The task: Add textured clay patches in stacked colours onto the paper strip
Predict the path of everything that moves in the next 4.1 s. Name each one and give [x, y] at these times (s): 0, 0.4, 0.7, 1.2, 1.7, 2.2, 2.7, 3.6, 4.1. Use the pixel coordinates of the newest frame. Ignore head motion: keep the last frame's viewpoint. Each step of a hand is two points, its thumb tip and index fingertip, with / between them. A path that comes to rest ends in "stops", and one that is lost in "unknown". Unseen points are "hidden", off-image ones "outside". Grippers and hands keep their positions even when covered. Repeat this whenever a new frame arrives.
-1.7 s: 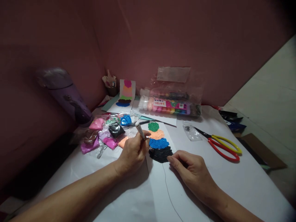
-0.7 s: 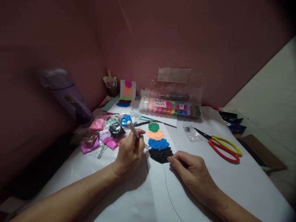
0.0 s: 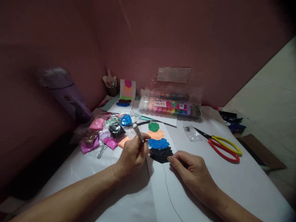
metal fork with striped handle: [140, 136] [142, 138] [142, 138] [140, 137] [141, 136] [137, 136] [138, 137] [149, 144] [143, 138]
left hand: [146, 143]/[150, 139] [145, 144]/[150, 140] [144, 144]/[150, 139] [146, 145]/[150, 141] [144, 144]/[149, 140] [142, 142]/[147, 137] [145, 143]/[148, 138] [155, 151]/[158, 147] [147, 145]/[152, 142]
right hand: [170, 156]/[174, 169] [170, 156]/[173, 168] [171, 157]/[173, 168] [170, 156]/[173, 168] [171, 157]/[173, 169] [170, 157]/[174, 169] [175, 151]/[174, 164] [173, 153]/[172, 164] [173, 154]/[173, 167]

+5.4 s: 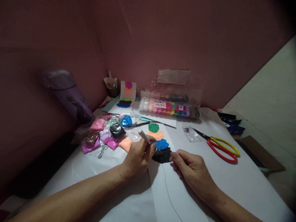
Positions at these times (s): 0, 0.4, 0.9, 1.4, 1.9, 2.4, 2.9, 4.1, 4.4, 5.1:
metal fork with striped handle: [148, 141] [150, 141] [151, 140] [148, 138] [138, 135] [136, 134] [136, 134] stops
left hand: [154, 145]/[156, 143] [157, 146]/[158, 144] [157, 146]/[159, 143] [153, 144]/[156, 142] [143, 140]/[146, 136] [140, 137]/[143, 134] [141, 139]/[144, 136] stops

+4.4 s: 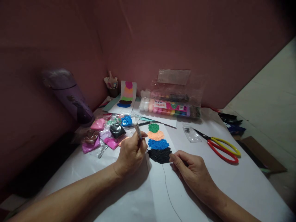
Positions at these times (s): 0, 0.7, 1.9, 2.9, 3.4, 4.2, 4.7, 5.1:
metal fork with striped handle: [140, 134] [138, 135] [145, 138] [139, 137] [131, 134] [202, 154] [191, 153] [189, 153]
left hand: [143, 140]/[147, 137] [143, 139]/[145, 135] [147, 144]/[152, 140] [145, 144]/[150, 139] [140, 136]/[143, 135] outside/[176, 206] outside/[174, 191] [179, 215]/[174, 189]
right hand: [171, 156]/[177, 170] [171, 155]/[177, 169] [171, 156]/[177, 170] [172, 155]/[177, 171] [190, 144]/[184, 150] [181, 160]/[178, 159] [172, 156]/[173, 159] [174, 156]/[173, 159]

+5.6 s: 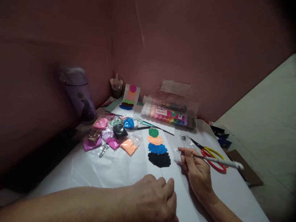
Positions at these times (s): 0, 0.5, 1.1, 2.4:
metal fork with striped handle: [206, 158] [178, 150] [174, 165] [174, 165]
purple thermos bottle: [82, 102] [82, 102] [82, 102] [95, 116]
purple thermos lid: [73, 76] [73, 76] [73, 76] [70, 49]
left hand: [180, 219]/[173, 194] outside/[168, 210] [86, 102]/[61, 81] [72, 127]/[59, 93]
right hand: [187, 151]/[180, 150] [177, 155]/[184, 165] [172, 139]/[176, 146] unknown

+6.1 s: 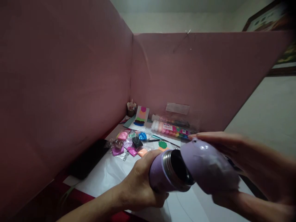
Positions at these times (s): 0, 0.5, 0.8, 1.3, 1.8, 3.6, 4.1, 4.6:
purple thermos bottle: [165, 172] [160, 167] [160, 158] [155, 148] [152, 145] [111, 118] [113, 118] [114, 119]
purple thermos lid: hidden [177, 156] [172, 140] [163, 130] [157, 126] [109, 101] [112, 103] [114, 105]
left hand: [164, 194]/[170, 157] [164, 192]/[164, 155] [165, 177]/[161, 149] [161, 163]/[155, 141] [158, 157]/[151, 138] [118, 116]/[108, 111] unknown

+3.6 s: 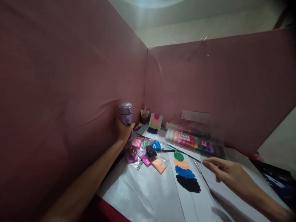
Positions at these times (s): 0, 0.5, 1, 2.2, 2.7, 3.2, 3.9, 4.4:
metal fork with striped handle: [204, 178] [204, 178] [204, 178] [208, 173] [217, 183] [197, 199] [172, 158] [171, 156]
purple thermos lid: [126, 109] [128, 110] [129, 112] stops
right hand: [203, 160]/[202, 165] [210, 165]/[208, 171] [211, 174]/[209, 181] [213, 175]/[209, 172] [216, 185]/[213, 188] [211, 200]/[211, 206] [209, 187]/[212, 200] [208, 186]/[209, 198]

